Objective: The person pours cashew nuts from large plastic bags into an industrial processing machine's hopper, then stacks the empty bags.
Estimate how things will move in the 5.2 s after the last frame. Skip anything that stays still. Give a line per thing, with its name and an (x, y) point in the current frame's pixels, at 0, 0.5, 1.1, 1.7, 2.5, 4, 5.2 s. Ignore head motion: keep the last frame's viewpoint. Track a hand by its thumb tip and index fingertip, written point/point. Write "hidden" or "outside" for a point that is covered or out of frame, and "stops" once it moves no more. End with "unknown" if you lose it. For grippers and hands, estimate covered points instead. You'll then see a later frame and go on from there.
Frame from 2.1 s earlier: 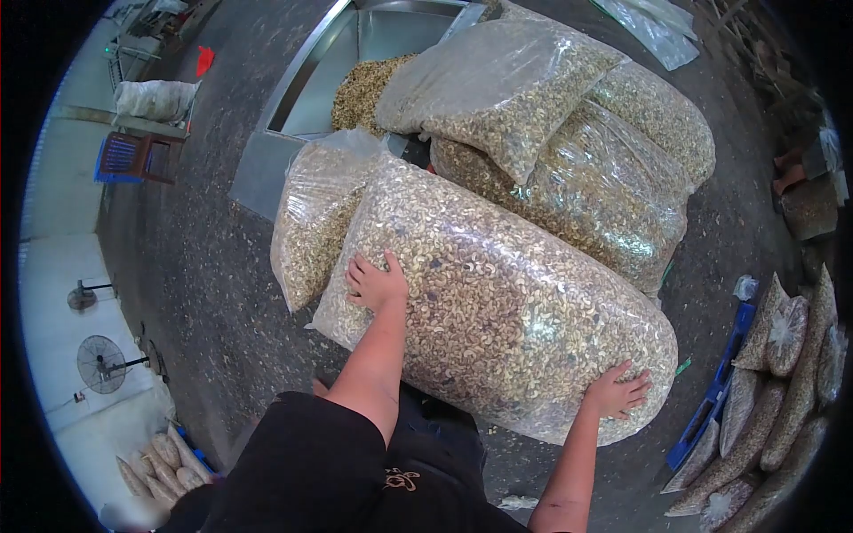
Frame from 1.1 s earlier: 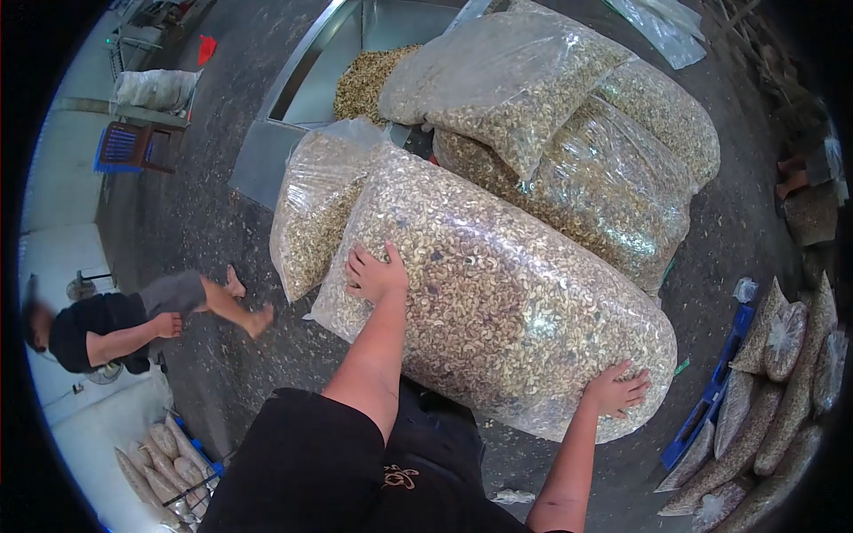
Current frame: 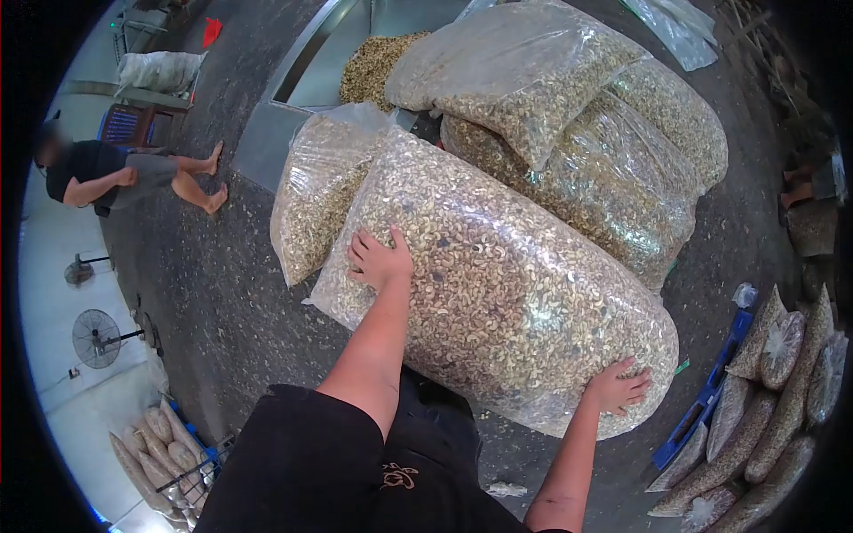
partly filled clear cashew bag: (514, 75) (514, 75) (514, 75) (514, 75) (514, 75) (476, 65) (323, 87)
left hand: (392, 230)/(359, 231) (393, 230)/(360, 231) (393, 230)/(360, 231) (393, 229)/(360, 230) (523, 136)/(507, 155) (407, 103)/(417, 108) (333, 145)/(339, 154)

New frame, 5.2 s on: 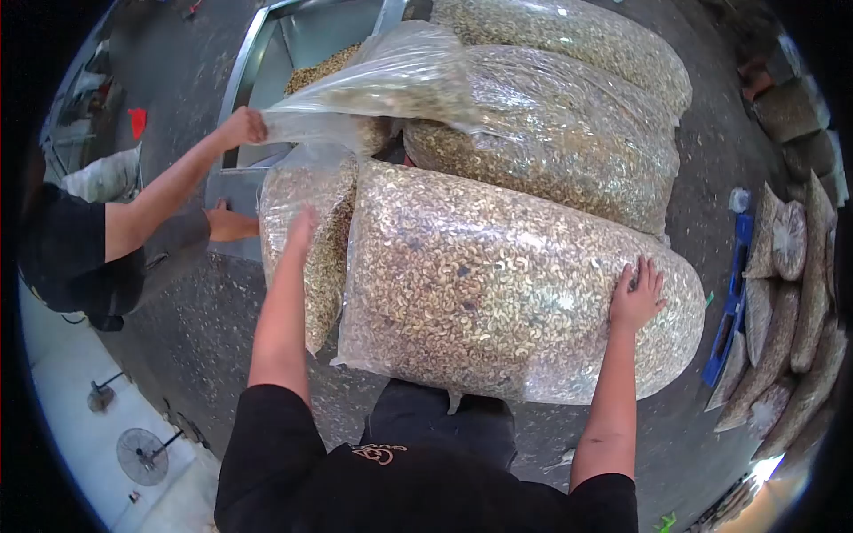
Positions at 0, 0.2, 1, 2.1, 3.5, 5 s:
large full clear bag of cashews: (513, 284) (517, 285) (495, 274) (486, 268) hidden hidden
left hand: (307, 205)/(316, 209) (351, 302)/(356, 303) (333, 318)/(334, 320) (344, 416)/(346, 405) (295, 480)/(302, 476) (132, 438)/(137, 436)

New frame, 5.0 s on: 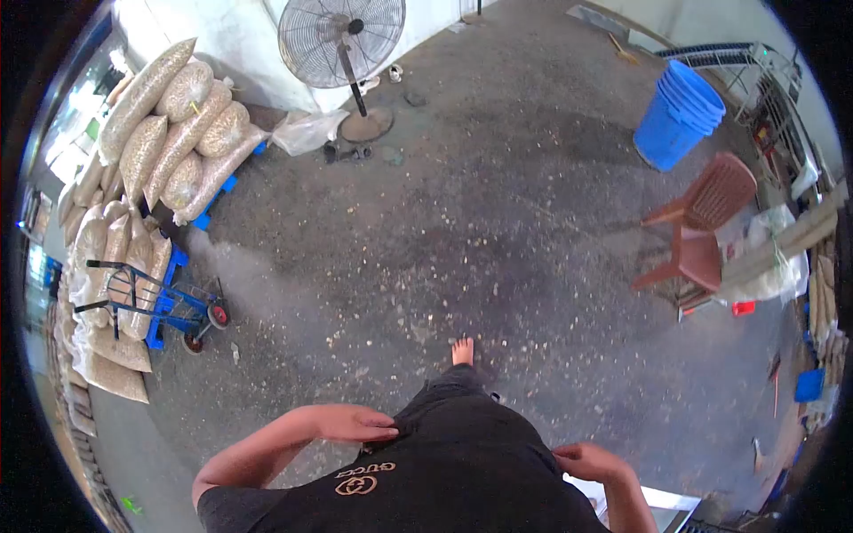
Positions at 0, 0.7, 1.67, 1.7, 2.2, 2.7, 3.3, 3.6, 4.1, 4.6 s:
left hand: (395, 435)/(395, 438) (494, 99)/(487, 115) outside outside outside (480, 0)/(471, 10) (476, 21)/(472, 29) (472, 24)/(472, 33) (481, 27)/(480, 38) (492, 37)/(491, 43)
right hand: (550, 458)/(549, 462) (657, 114)/(643, 106) outside outside outside outside (449, 3)/(453, 12) (459, 9)/(456, 22) (472, 26)/(468, 29) (474, 28)/(469, 28)

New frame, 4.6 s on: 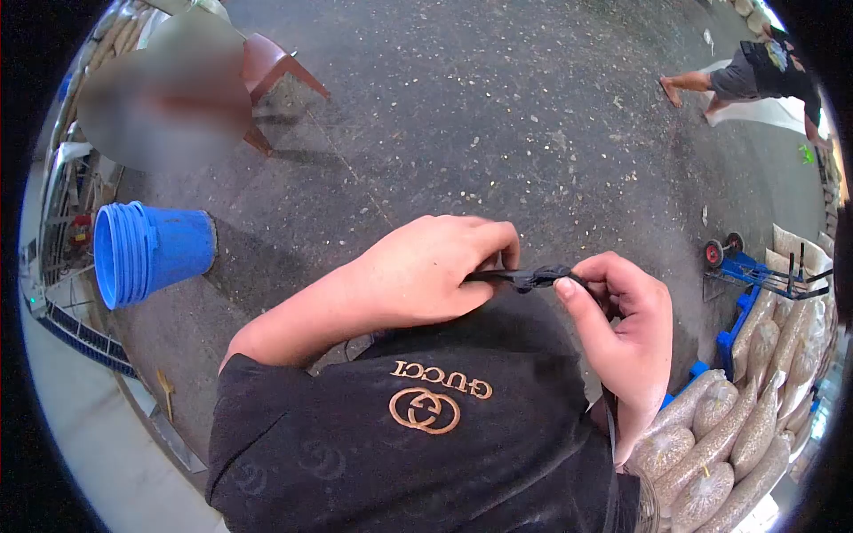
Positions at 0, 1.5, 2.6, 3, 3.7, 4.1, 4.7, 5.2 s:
left hand: (485, 284)/(500, 260) (422, 302)/(437, 293) (450, 317)/(438, 300) (457, 332)/(449, 313) (473, 365)/(488, 335) (464, 358)/(477, 332) (525, 388)/(529, 373) (529, 404)/(543, 382)
right hand: (565, 285)/(578, 289) (541, 295)/(528, 281) (526, 345)/(529, 334) (551, 381)/(549, 370) (536, 405)/(549, 385) (539, 423)/(557, 397) (537, 417)/(549, 410) (546, 428)/(551, 405)

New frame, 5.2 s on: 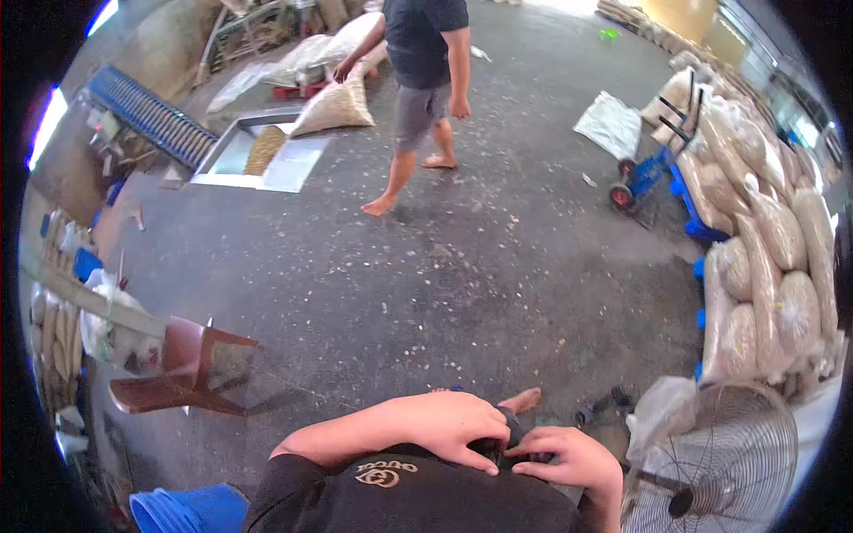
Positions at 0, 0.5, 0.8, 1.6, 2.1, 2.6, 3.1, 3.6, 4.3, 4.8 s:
left hand: (491, 468)/(496, 446) (479, 461)/(484, 441) (473, 459)/(473, 434) (438, 456)/(431, 438) (403, 462)/(393, 446) (381, 469)/(368, 457) (367, 472)/(361, 460) (398, 405)/(397, 411) (399, 436)/(403, 441) (358, 438)/(365, 446)
right hand: (519, 473)/(514, 455) (494, 451)/(495, 452) (479, 439)/(469, 449) (467, 431)/(482, 443) (459, 428)/(480, 437) (477, 422)/(495, 431) (493, 427)/(506, 439) (529, 414)/(527, 424) (538, 362)/(543, 369) (483, 317)/(487, 325)

